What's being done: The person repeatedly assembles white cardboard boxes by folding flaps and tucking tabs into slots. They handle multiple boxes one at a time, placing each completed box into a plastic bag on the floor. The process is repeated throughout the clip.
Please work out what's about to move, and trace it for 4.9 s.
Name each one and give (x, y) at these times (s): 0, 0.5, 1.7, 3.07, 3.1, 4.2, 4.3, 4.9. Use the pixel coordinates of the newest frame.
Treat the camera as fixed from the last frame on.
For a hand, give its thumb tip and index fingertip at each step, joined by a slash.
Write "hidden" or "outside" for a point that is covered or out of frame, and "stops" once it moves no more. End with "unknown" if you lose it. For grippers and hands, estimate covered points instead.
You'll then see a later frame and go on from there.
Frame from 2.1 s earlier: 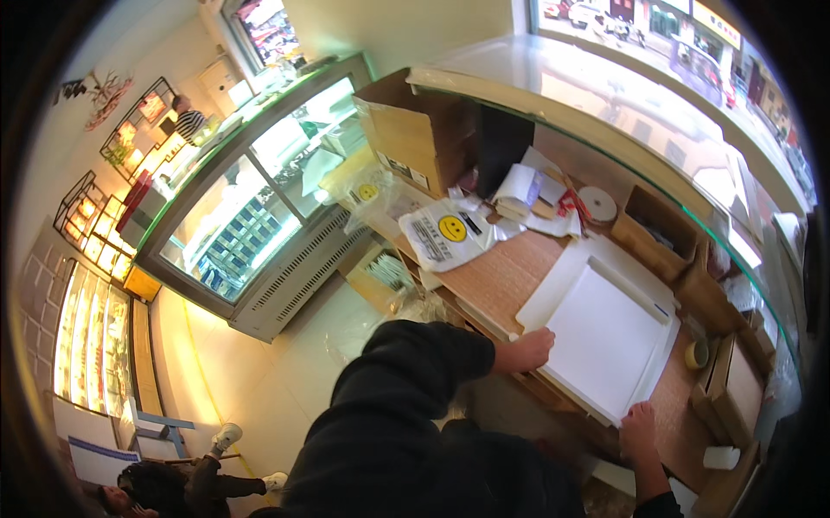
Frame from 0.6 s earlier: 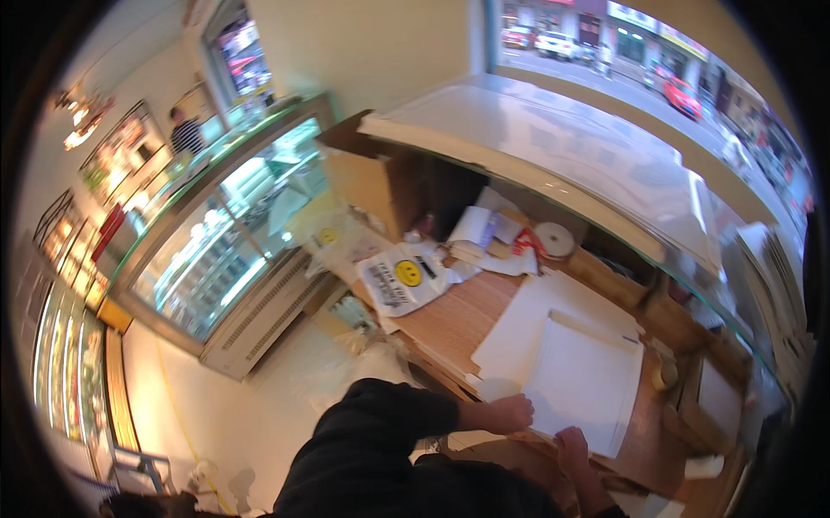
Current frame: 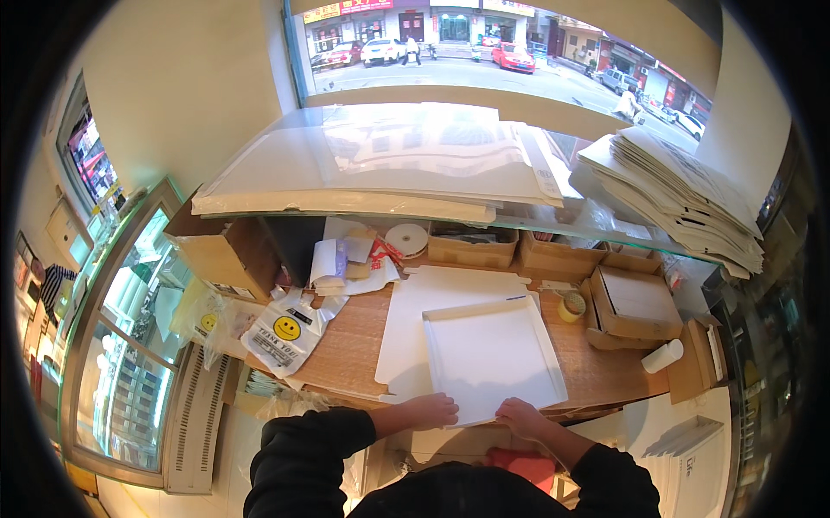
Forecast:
white cardboard cake box lid: (490, 357) (486, 357) (442, 342) (479, 317) (480, 314) (477, 326) (474, 324) (457, 338)
white square cake box base: hidden hidden hidden (339, 452) (341, 455) (336, 455) (328, 456) (290, 456)
clear plastic bag: (285, 409) (285, 409) (285, 409) (337, 449) (339, 451) (332, 458) (328, 459) (292, 447)
left hand: (441, 429)/(447, 421) (444, 429)/(449, 415) (437, 400)/(441, 398) (346, 478)/(347, 480) (346, 482)/(347, 485) (345, 492)/(350, 502) (339, 490)/(344, 499) (278, 500)/(281, 495)
right hand: (498, 421)/(498, 418) (489, 420)/(491, 420) (489, 419)/(483, 405) (509, 401)/(511, 395) (510, 400)/(512, 394) (506, 400)/(510, 394) (505, 400)/(509, 394) (481, 401)/(485, 395)

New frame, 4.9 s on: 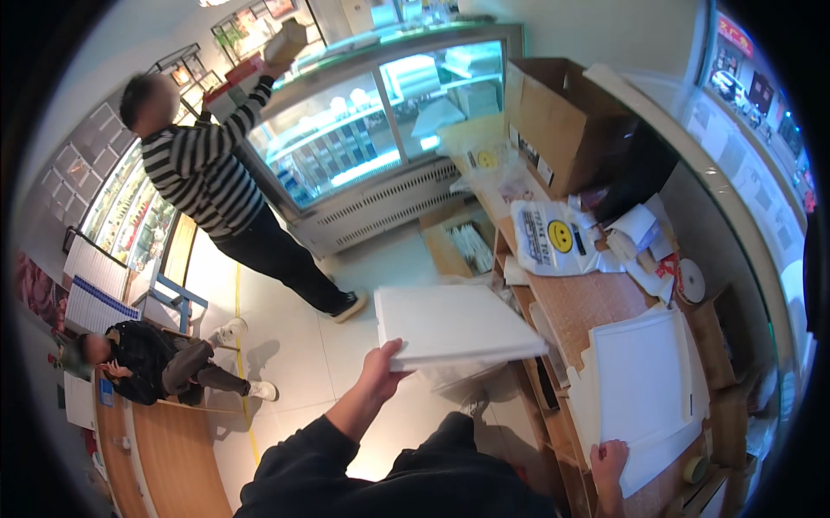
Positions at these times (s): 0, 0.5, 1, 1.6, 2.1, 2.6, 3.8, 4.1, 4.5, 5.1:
white cardboard cake box lid: (647, 392) (649, 437) hidden hidden hidden hidden hidden hidden hidden hidden
white square cake box base: (454, 324) (613, 335) (633, 385) (651, 395) (650, 416) outside hidden hidden hidden hidden
white cardboard box blank: (584, 395) (584, 395) (584, 395) (584, 395) (584, 395) (584, 395) (584, 395) (584, 395) (640, 396) (643, 395)
left hand: (398, 341)/(402, 337) (516, 459)/(548, 430) (583, 321)/(585, 303) (611, 349)/(608, 334) (623, 376)/(618, 376) (683, 496)/(698, 482) (628, 503)/(648, 508) (611, 454)/(628, 459) (563, 407)/(592, 392) (573, 421)/(586, 413)
right hand: (596, 449)/(604, 450) (538, 449)/(571, 398) (618, 456)/(619, 445) (627, 469)/(623, 468) (616, 517)/(635, 506) outside unknown

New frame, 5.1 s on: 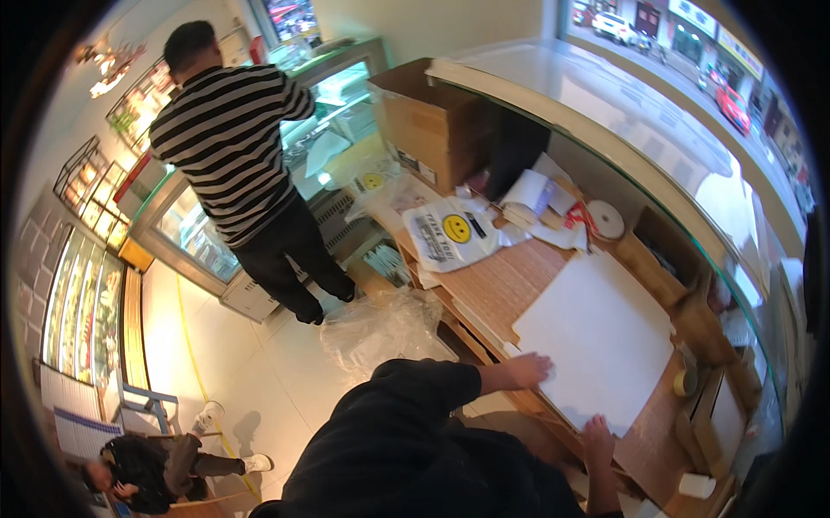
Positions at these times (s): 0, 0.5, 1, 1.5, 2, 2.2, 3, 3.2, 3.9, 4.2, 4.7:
white cardboard box blank: (597, 339) (603, 342) (588, 339) (573, 337) (574, 336) (574, 336) (569, 336) (575, 335) (624, 368) (595, 348) (592, 340)
left hand: (536, 389)/(545, 377) (557, 380)/(556, 375) (546, 380)/(544, 376) (539, 382)/(541, 380) (543, 363)/(539, 354) (550, 373)/(551, 362) (548, 337)/(539, 336) (561, 386)/(571, 371) (569, 355)/(595, 337) (547, 414)/(561, 403) (534, 403)/(536, 399)
right hand: (585, 431)/(588, 430) (604, 420)/(615, 416) (571, 411)/(578, 402) (561, 403)/(565, 399) (589, 413)/(595, 411) (593, 406)/(604, 406) (605, 410)/(601, 420) (644, 416)/(637, 417) (670, 441)/(664, 428) (598, 431)/(588, 421) (580, 442)/(586, 432)

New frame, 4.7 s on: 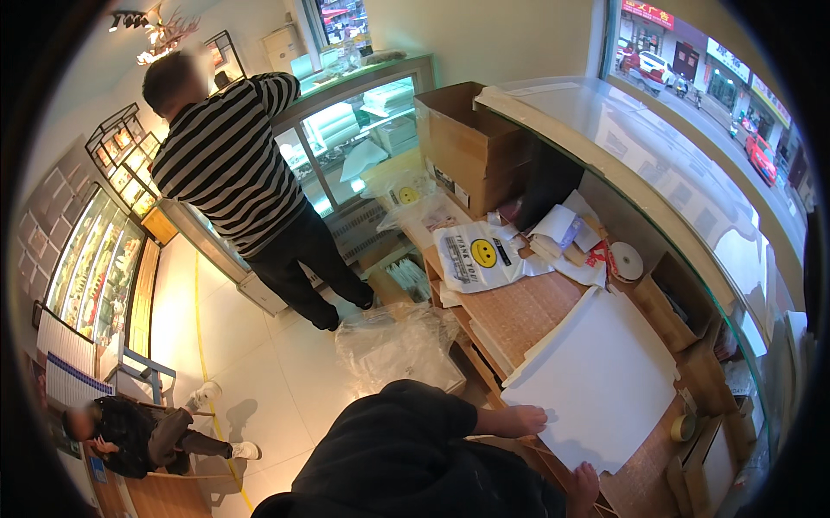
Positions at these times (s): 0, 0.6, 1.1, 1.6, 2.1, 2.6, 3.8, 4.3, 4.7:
white cardboard box blank: (598, 379) (599, 378) (608, 382) (610, 393) (610, 384) (610, 382) (604, 374) (609, 368) (608, 377)
left hand: (534, 431)/(537, 428) (521, 418)/(524, 415) (527, 413)/(528, 409) (529, 432)/(537, 429) (553, 396)/(560, 392) (545, 411)/(548, 409) (552, 398)/(544, 398) (570, 388)/(568, 376) (568, 430)/(582, 414)
right hand: (573, 476)/(579, 467) (577, 471)/(580, 467) (574, 469)/(577, 465) (568, 485)/(573, 478) (593, 447)/(603, 445) (561, 429)/(563, 426) (588, 433)/(587, 441) (635, 444)/(628, 445) (665, 449)/(652, 445)

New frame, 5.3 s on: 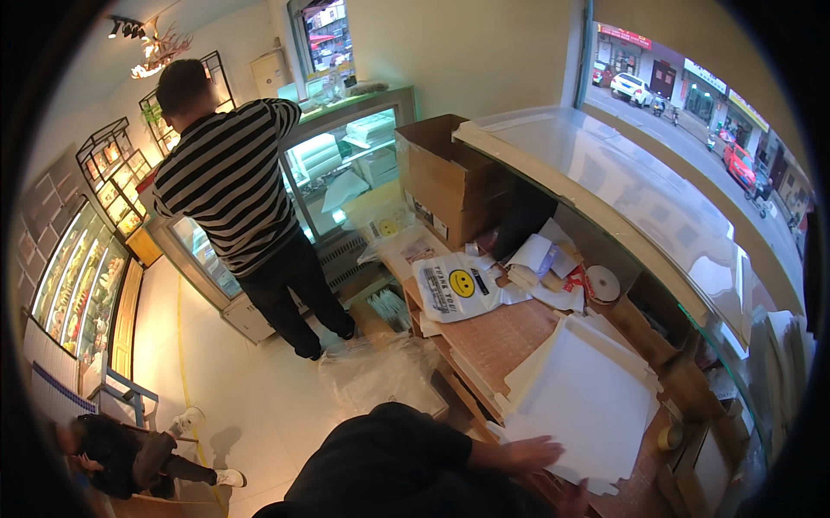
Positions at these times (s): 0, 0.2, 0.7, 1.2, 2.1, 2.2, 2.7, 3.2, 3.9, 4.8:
left hand: (535, 474)/(559, 459) (519, 452)/(533, 442) (521, 447)/(527, 441) (523, 420)/(527, 415) (520, 425)/(524, 422) (521, 425)/(526, 423) (524, 414)/(523, 406) (546, 427)/(537, 425) (542, 434)/(555, 421) (514, 447)/(529, 441)
right hand: (585, 480)/(576, 474) (552, 484)/(547, 483) (555, 493)/(562, 482) (564, 470)/(572, 462) (544, 447)/(548, 445) (541, 444)/(544, 441) (561, 458)/(567, 456) (550, 430)/(551, 438) (633, 464)/(621, 463) (547, 483)/(550, 478)

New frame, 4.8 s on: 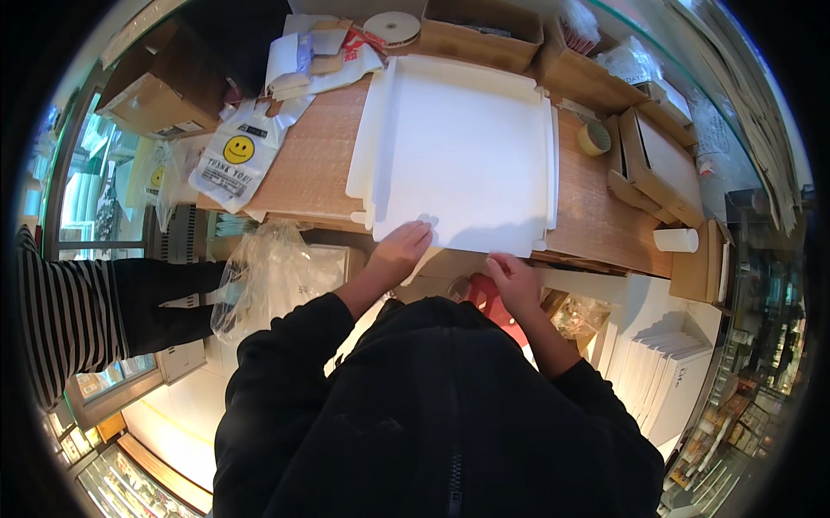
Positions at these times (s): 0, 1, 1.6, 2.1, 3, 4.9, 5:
white cardboard box blank: (460, 158) (462, 146) (462, 138) (462, 145) (459, 145) (459, 191) (462, 192)
left hand: (422, 249)/(430, 232) (425, 229)/(427, 223) (425, 206)/(421, 198) (441, 207)/(436, 209) (453, 203)/(447, 183) (350, 153)/(351, 142) (351, 153)/(355, 147)
right hand: (490, 259)/(489, 250) (465, 229)/(466, 227) (502, 211)/(511, 200) (481, 205)/(490, 210) (552, 198)/(552, 193) (557, 237)/(559, 230) (558, 237)/(559, 230)

